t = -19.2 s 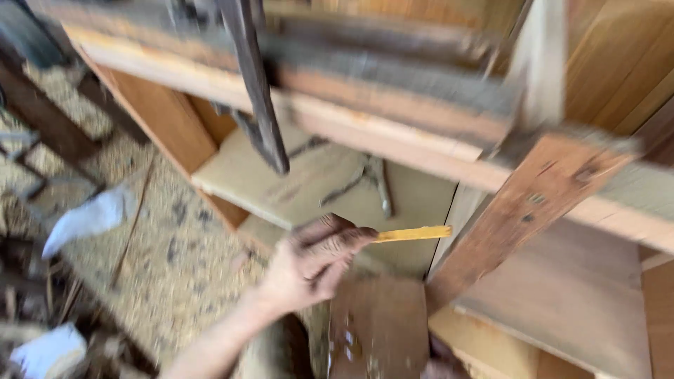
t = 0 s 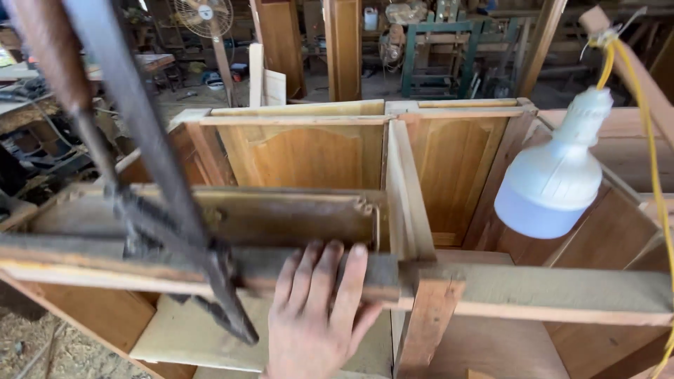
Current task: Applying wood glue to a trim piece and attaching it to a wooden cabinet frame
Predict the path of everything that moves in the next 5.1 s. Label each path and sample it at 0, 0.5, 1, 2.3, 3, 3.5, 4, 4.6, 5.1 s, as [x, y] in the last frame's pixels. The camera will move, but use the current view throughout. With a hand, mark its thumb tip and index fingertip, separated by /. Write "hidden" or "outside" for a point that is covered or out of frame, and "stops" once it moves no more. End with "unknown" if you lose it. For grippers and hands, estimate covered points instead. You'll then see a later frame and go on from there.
left hand: [385, 303]/[359, 250] [400, 327]/[363, 256] outside/[314, 322] outside unknown

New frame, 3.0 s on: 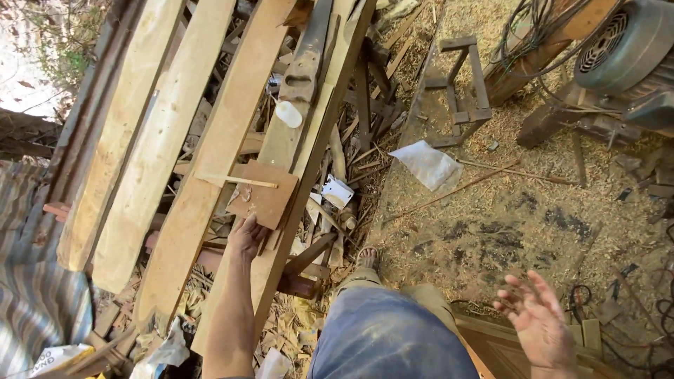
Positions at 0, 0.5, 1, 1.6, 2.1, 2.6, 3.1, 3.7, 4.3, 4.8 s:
right hand: [528, 303]/[529, 273] [605, 359]/[604, 338] outside outside outside outside outside outside outside outside

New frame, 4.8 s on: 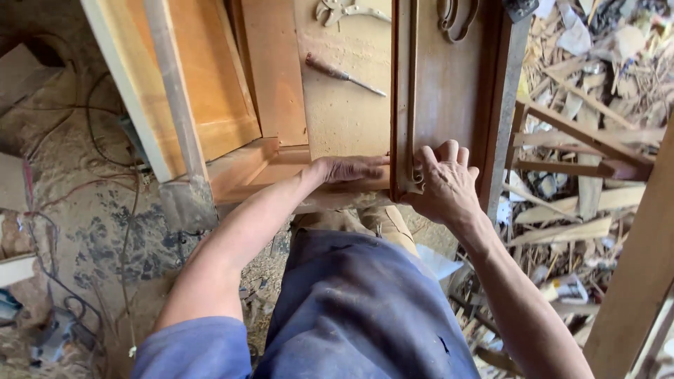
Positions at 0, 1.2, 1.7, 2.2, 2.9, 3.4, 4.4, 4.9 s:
left hand: [387, 166]/[395, 161] [393, 195]/[397, 164] [398, 186]/[400, 187] unknown

